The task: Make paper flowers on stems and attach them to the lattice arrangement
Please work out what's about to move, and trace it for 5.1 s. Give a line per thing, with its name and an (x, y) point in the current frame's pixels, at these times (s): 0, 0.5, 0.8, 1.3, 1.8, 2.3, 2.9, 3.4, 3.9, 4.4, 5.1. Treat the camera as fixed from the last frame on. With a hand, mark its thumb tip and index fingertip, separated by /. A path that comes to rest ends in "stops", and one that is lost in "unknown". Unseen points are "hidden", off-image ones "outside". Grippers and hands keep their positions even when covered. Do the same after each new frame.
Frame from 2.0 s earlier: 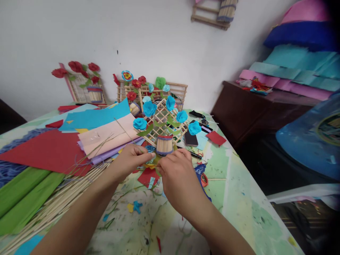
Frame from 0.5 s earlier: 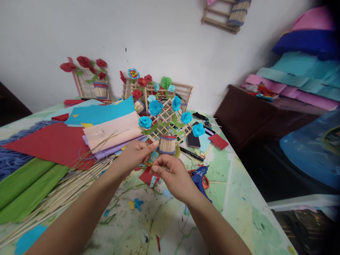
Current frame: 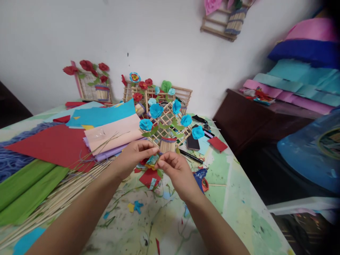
thin green-wrapped stem stick: (157, 152) (154, 155) (153, 155) (153, 156) (151, 155) (151, 156) (153, 156) (154, 156) (152, 157) (150, 158) (163, 155)
left hand: (159, 149)/(156, 155) (158, 150)/(150, 157) (157, 151)/(148, 157) (156, 152)/(147, 158) (158, 150)/(149, 160) (160, 148)/(150, 160) (159, 151)/(151, 159) (158, 149)/(150, 156) (158, 151)/(148, 159) (157, 150)/(142, 159) (164, 156)/(165, 155)
right hand: (159, 161)/(159, 165) (159, 162)/(158, 167) (159, 162)/(158, 167) (158, 164)/(157, 169) (158, 163)/(156, 168) (158, 164)/(157, 170) (159, 162)/(158, 168) (158, 163)/(157, 169) (156, 165)/(155, 170) (154, 167)/(155, 173) (164, 158)/(163, 164)

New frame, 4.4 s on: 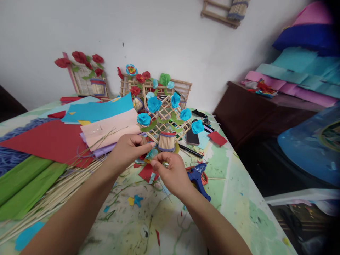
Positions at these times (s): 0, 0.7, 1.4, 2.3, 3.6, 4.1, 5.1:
thin green-wrapped stem stick: (148, 153) (161, 149) (159, 151) (158, 151) (160, 155) (162, 155) (159, 156)
left hand: (155, 145)/(139, 154) (163, 150)/(163, 150) (160, 150)/(157, 155) (159, 149)/(155, 153) (164, 152)/(160, 156) (164, 153)/(159, 158) (161, 156)/(154, 160)
right hand: (152, 162)/(153, 168) (162, 152)/(161, 158) (162, 153)/(161, 159) (162, 154)/(162, 155) (162, 158)/(161, 162) (165, 159)/(163, 165) (164, 161)/(163, 168)

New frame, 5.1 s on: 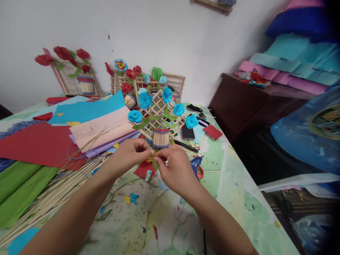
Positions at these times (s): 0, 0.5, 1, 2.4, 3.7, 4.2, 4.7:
thin green-wrapped stem stick: (151, 153) (150, 154) (149, 155) (147, 146) (147, 176) (143, 175) (154, 191)
blue hot glue gun: (195, 164) (195, 164) (195, 164) (195, 164) (201, 171) (162, 197) (170, 181)
left hand: (154, 153)/(146, 157) (153, 153)/(145, 158) (155, 148)/(141, 160) (151, 142)/(147, 149) (149, 174)/(147, 173) (145, 172)/(142, 170) (156, 187)/(154, 185)
right hand: (156, 158)/(156, 165) (155, 160)/(157, 170) (154, 159)/(155, 168) (165, 150)/(164, 156) (199, 184)/(197, 177) (155, 216)/(162, 204) (159, 191)/(165, 189)

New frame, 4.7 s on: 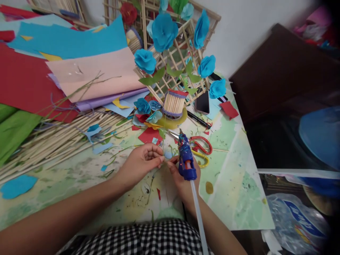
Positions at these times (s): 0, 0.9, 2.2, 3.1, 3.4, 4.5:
thin green-wrapped stem stick: (163, 161) (164, 162) (155, 150) (163, 162) (164, 163) (153, 148)
blue hot glue gun: (185, 156) (187, 157) (182, 170) (185, 165) (186, 163) (176, 179)
left hand: (166, 158)/(162, 155) (166, 160)/(161, 157) (159, 148)/(155, 145) (165, 163)/(163, 159) (166, 164)/(163, 160) (156, 143)/(151, 141)
right hand: (169, 162)/(174, 161) (171, 163)/(176, 163) (166, 177)/(173, 173) (170, 168)/(175, 166) (172, 167)/(176, 167) (164, 193)/(171, 182)

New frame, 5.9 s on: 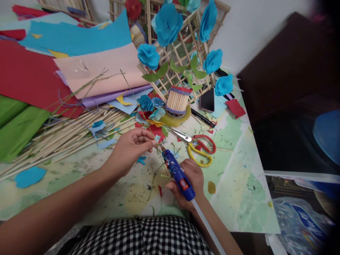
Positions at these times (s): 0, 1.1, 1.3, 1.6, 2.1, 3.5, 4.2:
blue hot glue gun: (177, 174) (181, 172) (181, 172) (181, 172) (182, 171) (203, 150) (210, 153)
left hand: (157, 142)/(154, 139) (158, 141)/(154, 139) (158, 142)/(154, 139) (158, 142)/(154, 139) (158, 141)/(154, 138) (158, 142)/(152, 138) (162, 151)/(157, 144)
right hand: (165, 184)/(176, 182) (170, 181)/(177, 181) (171, 182)/(177, 180) (170, 180)/(178, 180) (170, 178)/(181, 182) (194, 152)/(201, 158) (192, 137)/(186, 139)

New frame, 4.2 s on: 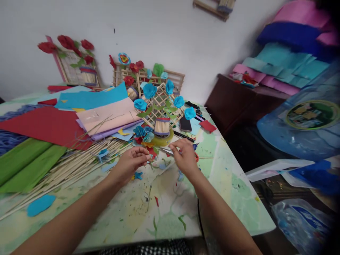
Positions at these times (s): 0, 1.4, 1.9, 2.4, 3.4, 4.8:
right hand: (172, 146)/(170, 149) (161, 160)/(162, 166) (159, 163)/(160, 168) (158, 166)/(159, 169) stops

